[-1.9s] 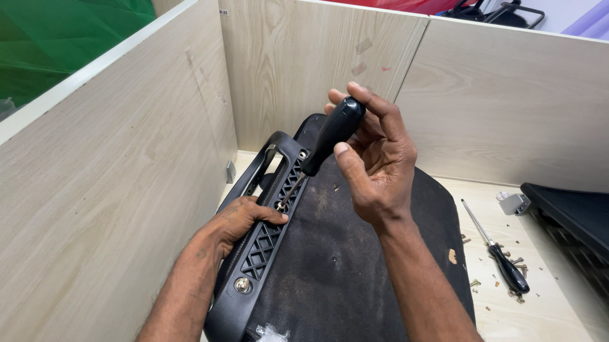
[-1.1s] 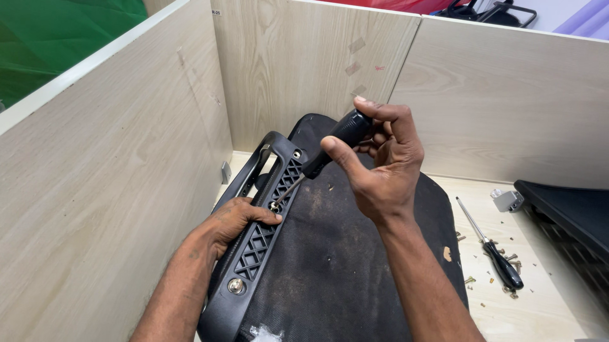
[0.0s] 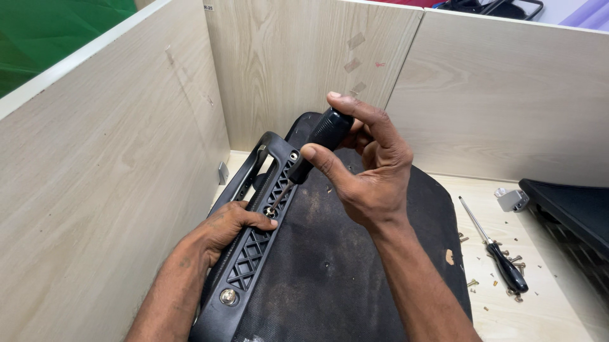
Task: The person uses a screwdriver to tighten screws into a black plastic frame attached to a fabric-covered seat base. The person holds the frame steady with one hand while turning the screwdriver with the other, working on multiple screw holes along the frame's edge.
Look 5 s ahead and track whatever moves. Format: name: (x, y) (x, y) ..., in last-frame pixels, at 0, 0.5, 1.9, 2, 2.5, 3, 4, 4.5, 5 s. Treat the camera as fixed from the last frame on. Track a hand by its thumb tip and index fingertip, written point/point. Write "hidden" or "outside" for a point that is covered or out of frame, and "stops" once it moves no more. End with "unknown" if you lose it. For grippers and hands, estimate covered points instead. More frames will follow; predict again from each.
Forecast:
right hand: (310, 153)/(328, 102) (325, 159)/(332, 97) (318, 142)/(334, 101) (324, 153)/(335, 101) (327, 158)/(338, 109) (325, 146)/(348, 105) (327, 153)/(344, 95) (343, 156)/(346, 98) (337, 149)/(340, 95)

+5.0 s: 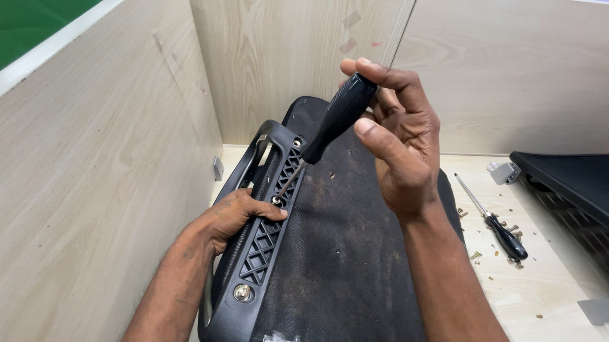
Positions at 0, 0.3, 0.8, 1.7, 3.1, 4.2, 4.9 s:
right hand: (359, 130)/(362, 73) (345, 127)/(352, 71) (355, 135)/(358, 69) (330, 128)/(349, 81) (325, 120)/(349, 80) (353, 130)/(358, 67) (349, 129)/(353, 66)

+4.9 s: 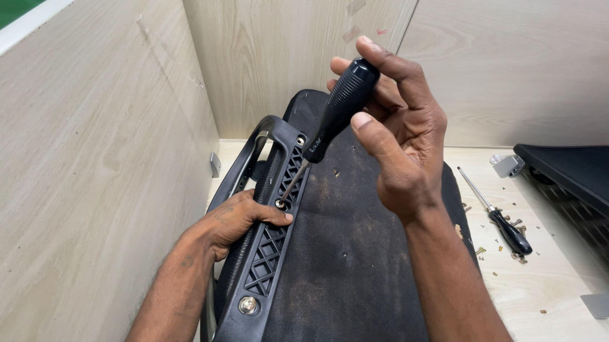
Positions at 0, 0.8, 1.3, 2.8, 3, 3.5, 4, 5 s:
black-handled screwdriver: (328, 129) (325, 127) (325, 127) (326, 130) (326, 130) (321, 131) (324, 136) (342, 123)
right hand: (359, 127)/(365, 55) (356, 125)/(361, 52) (355, 119)/(359, 52) (360, 119)/(359, 55) (352, 122)/(364, 59) (346, 125)/(354, 64) (330, 124)/(349, 67) (375, 121)/(387, 47)

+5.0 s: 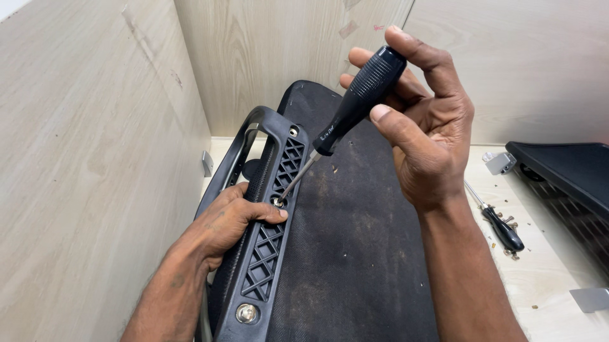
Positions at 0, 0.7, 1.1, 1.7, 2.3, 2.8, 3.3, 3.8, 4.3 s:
black-handled screwdriver: (342, 123) (339, 128) (339, 130) (334, 133) (332, 131) (336, 133) (335, 135) (333, 133) (331, 126)
left hand: (276, 211)/(269, 208) (276, 210)/(267, 209) (277, 214)/(265, 207) (273, 217)/(266, 213) (271, 217)/(265, 214) (272, 215)/(263, 212) (270, 215)/(263, 212) (267, 174)/(271, 210) (278, 184)/(264, 193)
right hand: (377, 121)/(390, 41) (374, 112)/(386, 31) (363, 101)/(383, 56) (342, 115)/(373, 56) (359, 116)/(374, 55) (347, 114)/(377, 56) (351, 116)/(377, 63) (365, 127)/(377, 55) (362, 120)/(368, 55)

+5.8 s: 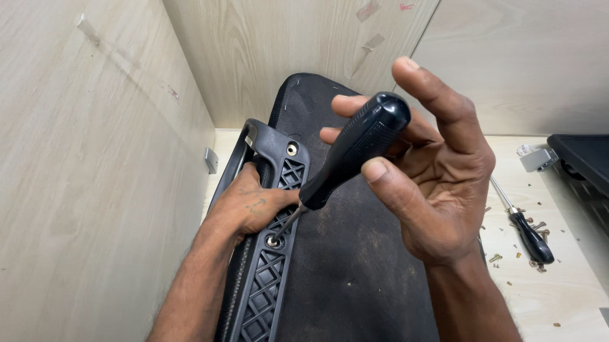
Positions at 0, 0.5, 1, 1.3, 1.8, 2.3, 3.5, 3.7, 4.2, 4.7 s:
black-handled screwdriver: (335, 169) (332, 169) (331, 163) (330, 166) (331, 171) (338, 183) (336, 208) (327, 209) (340, 202) (338, 204)
left hand: (315, 199)/(259, 172) (312, 200)/(259, 163) (314, 207)/(251, 172) (308, 204)/(250, 175) (307, 198)/(258, 184) (307, 203)/(263, 185) (299, 207)/(262, 185) (304, 206)/(259, 183) (303, 200)/(264, 184) (302, 207)/(261, 185)
right hand: (374, 160)/(402, 74) (360, 169)/(383, 102) (355, 168)/(375, 96) (363, 167)/(380, 94) (373, 159)/(384, 90) (361, 165)/(385, 96) (368, 188)/(394, 150) (375, 202)/(386, 134) (389, 194)/(402, 122) (356, 189)/(390, 123)

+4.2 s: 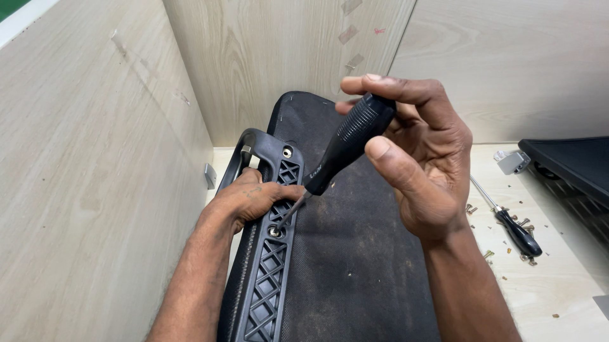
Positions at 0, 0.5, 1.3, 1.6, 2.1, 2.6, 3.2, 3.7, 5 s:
black-handled screwdriver: (333, 161) (332, 166) (328, 166) (329, 172) (325, 170) (330, 168) (330, 168) (334, 168) (336, 163)
left hand: (300, 193)/(264, 186) (300, 199)/(261, 187) (301, 194)/(259, 182) (302, 192)/(259, 183) (301, 190)/(261, 181) (302, 193)/(260, 180) (296, 197)/(258, 183) (302, 194)/(259, 182) (287, 191)/(279, 213)
right hand: (370, 153)/(374, 93) (345, 153)/(366, 99) (358, 164)/(366, 101) (339, 155)/(368, 106) (341, 162)/(365, 112) (341, 160)/(371, 118) (341, 156)/(376, 121) (348, 170)/(385, 117) (336, 158)/(382, 90)

